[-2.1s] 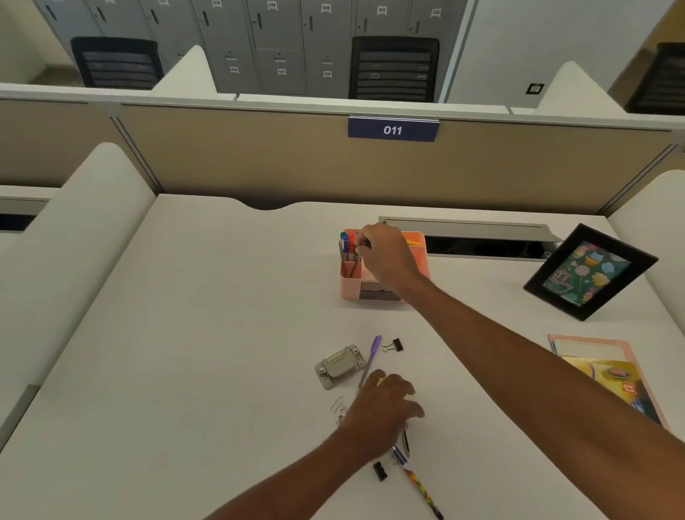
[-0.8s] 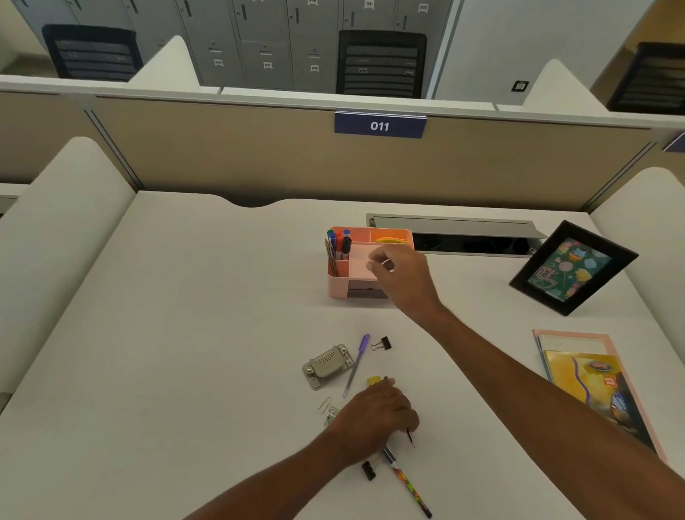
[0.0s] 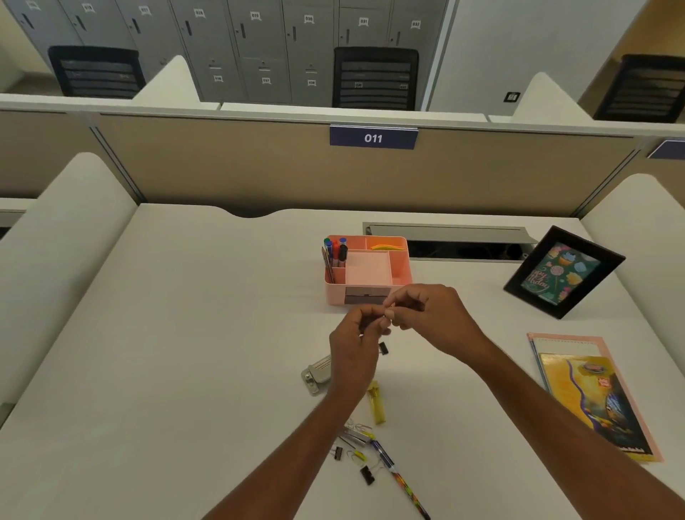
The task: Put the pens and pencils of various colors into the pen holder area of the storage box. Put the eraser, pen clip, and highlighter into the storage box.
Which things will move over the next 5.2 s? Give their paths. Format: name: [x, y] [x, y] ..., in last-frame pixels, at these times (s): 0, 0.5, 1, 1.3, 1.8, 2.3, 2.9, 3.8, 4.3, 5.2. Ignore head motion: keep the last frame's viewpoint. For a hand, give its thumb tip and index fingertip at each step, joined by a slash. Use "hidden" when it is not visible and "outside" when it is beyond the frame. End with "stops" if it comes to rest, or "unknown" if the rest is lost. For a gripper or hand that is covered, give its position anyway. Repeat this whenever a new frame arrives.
gray metal hole punch: [317, 374] [317, 374] [317, 374] [311, 361] [324, 365] [337, 362] [342, 342] [372, 225] [351, 229] [349, 242]
thin dark pencil: [389, 315] [347, 257] [333, 269] [330, 269] hidden hidden hidden hidden hidden hidden
left hand: [383, 316]/[384, 313] [335, 340]/[331, 323] [321, 366]/[302, 343] [326, 368]/[302, 341] [329, 383]/[321, 353] [321, 374]/[324, 355] [322, 346]/[335, 339] [335, 358]/[325, 327] [332, 357]/[328, 322] [327, 357]/[326, 320]
right hand: [389, 309]/[386, 307] [353, 244]/[353, 244] [335, 263]/[338, 258] [336, 259]/[338, 254] [348, 305]/[347, 306] [357, 353]/[354, 346] [355, 364]/[346, 327] [387, 220]/[383, 212] [360, 228]/[356, 226] [357, 246]/[356, 247]

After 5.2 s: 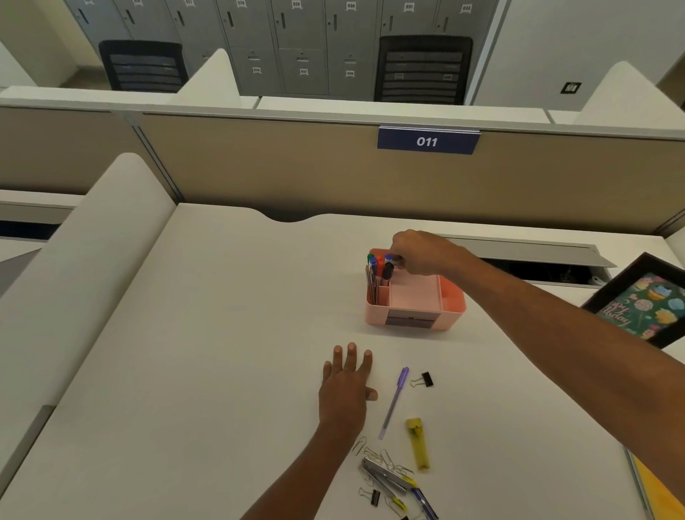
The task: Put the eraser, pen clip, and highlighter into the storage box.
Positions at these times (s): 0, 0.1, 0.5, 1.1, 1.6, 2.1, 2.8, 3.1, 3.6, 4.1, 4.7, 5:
purple pen: [395, 401] [395, 401] [395, 401] [395, 401] [399, 387] [428, 373] [447, 327] [469, 279] [453, 279] [456, 278] [464, 287] [464, 287]
left hand: [365, 384]/[365, 343] [366, 384]/[365, 343] [368, 385]/[367, 344] [381, 382]/[377, 370] [400, 391]/[390, 394] [424, 389]/[421, 391] [427, 348]/[424, 337] [414, 365]/[413, 356] [414, 391]/[399, 379] [413, 393]/[396, 383] [378, 404]/[397, 380] [386, 411]/[393, 389]
right hand: [403, 263]/[401, 264] [404, 263]/[401, 264] [414, 260]/[401, 256] [419, 351]/[414, 344] [429, 412]/[424, 407] [446, 364]/[448, 350] [464, 296]/[463, 295] [490, 254]/[487, 255] [462, 266]/[459, 268] [466, 265]/[464, 265] [462, 286]/[459, 281] [419, 406]/[418, 394]

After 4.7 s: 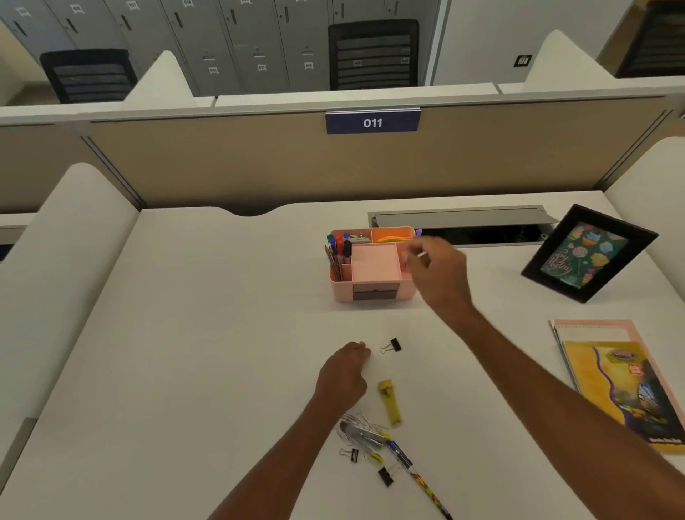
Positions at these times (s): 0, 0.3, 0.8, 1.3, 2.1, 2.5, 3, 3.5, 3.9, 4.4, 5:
multicolored pencil with blue cap: [420, 479] [420, 479] [396, 449] [410, 437] [409, 243] stops
left hand: [351, 372]/[367, 349] [357, 377]/[363, 357] [378, 462]/[341, 386] [367, 485]/[314, 389] [367, 483]/[314, 386] [366, 482]/[314, 385] [365, 482]/[315, 386] [368, 447]/[317, 379] [364, 364]/[338, 326] [378, 340]/[376, 318] [365, 336]/[370, 313]
right hand: [412, 252]/[409, 248] [383, 365]/[381, 355] [401, 451]/[400, 432] [411, 439]/[405, 429] [412, 233]/[413, 226] [406, 235]/[408, 234] [412, 234]/[416, 225] [402, 316]/[404, 302] [395, 341]/[398, 315] [381, 341]/[374, 310] [376, 339]/[370, 312]

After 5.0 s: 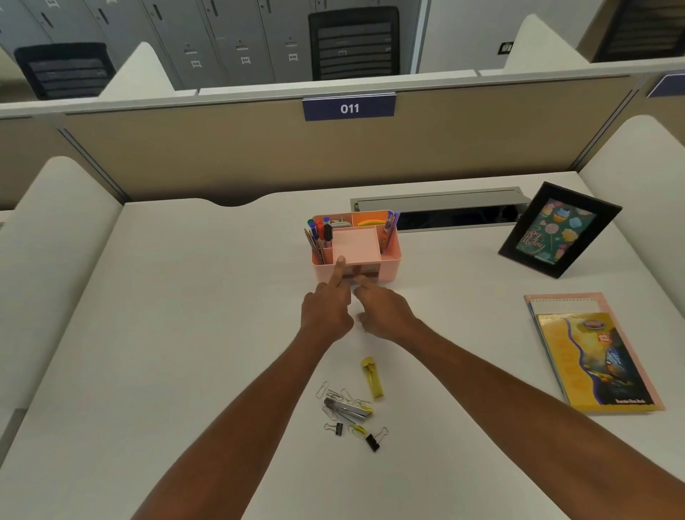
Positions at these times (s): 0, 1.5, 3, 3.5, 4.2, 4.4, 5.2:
translucent gray organizer drawer: [361, 273] [355, 293] stops
black binder clip: [376, 324] [376, 324] [360, 290] stops
black binder clip: [372, 442] [372, 442] [372, 442] [372, 442] [368, 449] [373, 452] [376, 324]
left hand: [346, 316]/[351, 293] [342, 333]/[341, 320] [339, 351]/[341, 328] [339, 352]/[340, 328] [283, 380]/[299, 358] [293, 392]/[302, 372] [345, 443]/[329, 430]
right hand: [357, 318]/[352, 293] [393, 338]/[388, 324] [360, 294]/[359, 292] [373, 314]/[370, 310] [380, 457]/[377, 453] [382, 470]/[379, 458] [374, 332]/[378, 325]

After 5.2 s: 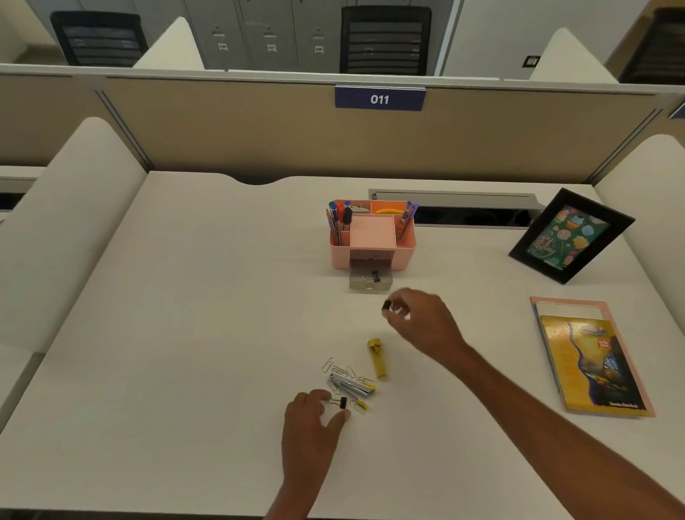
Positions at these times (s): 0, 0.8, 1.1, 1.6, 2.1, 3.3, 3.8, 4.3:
translucent gray organizer drawer: [370, 278] [370, 278] [370, 278] [370, 278] [370, 278] [370, 278] [371, 267] [372, 257]
black binder clip: [387, 306] [360, 276] [361, 278] [361, 278] [361, 278] [361, 278] [361, 278] hidden
small black binder clip: [342, 403] [343, 402] [340, 402] [319, 388] [358, 307] [372, 282] hidden hidden
left hand: [347, 414]/[333, 401] [355, 404]/[336, 399] [348, 401]/[340, 400] [331, 389]/[332, 384] [350, 304]/[358, 303] [331, 280]/[358, 293] [332, 264]/[358, 278] [331, 258]/[358, 268]
right hand: [386, 313]/[390, 307] [365, 272]/[364, 272] [369, 277]/[368, 276] [359, 338]/[358, 326] [371, 307]/[369, 310] [388, 308]/[384, 300] [388, 295]/[386, 287] [382, 279]/[385, 267]

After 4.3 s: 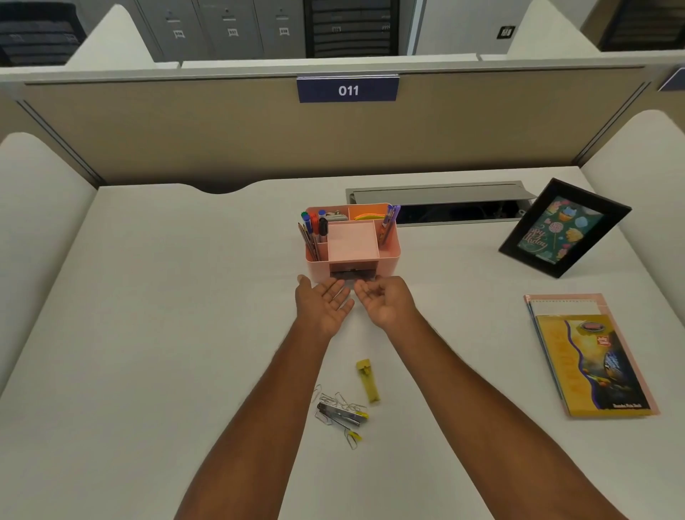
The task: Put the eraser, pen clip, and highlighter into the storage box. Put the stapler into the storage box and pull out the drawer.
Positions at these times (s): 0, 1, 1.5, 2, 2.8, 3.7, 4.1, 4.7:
yellow highlighter: [368, 381] [367, 379] [368, 337] [349, 262] [334, 237] stops
silver and yellow stapler: [341, 415] [341, 415] [341, 415] [341, 415] [341, 415] [341, 415] [349, 415] [361, 394]
left hand: [309, 276]/[340, 281] [350, 376]/[359, 375] [355, 329]/[359, 323] [348, 271]/[342, 262] [325, 245]/[321, 238] [342, 371]/[335, 344] [340, 438]/[346, 393] [341, 398]/[351, 387]
right hand: [367, 293]/[369, 278] [373, 371]/[370, 370] [372, 331]/[372, 325] [354, 265]/[354, 260] [346, 241]/[343, 234] [355, 363]/[348, 350] [375, 412]/[364, 399] [373, 410]/[369, 386]

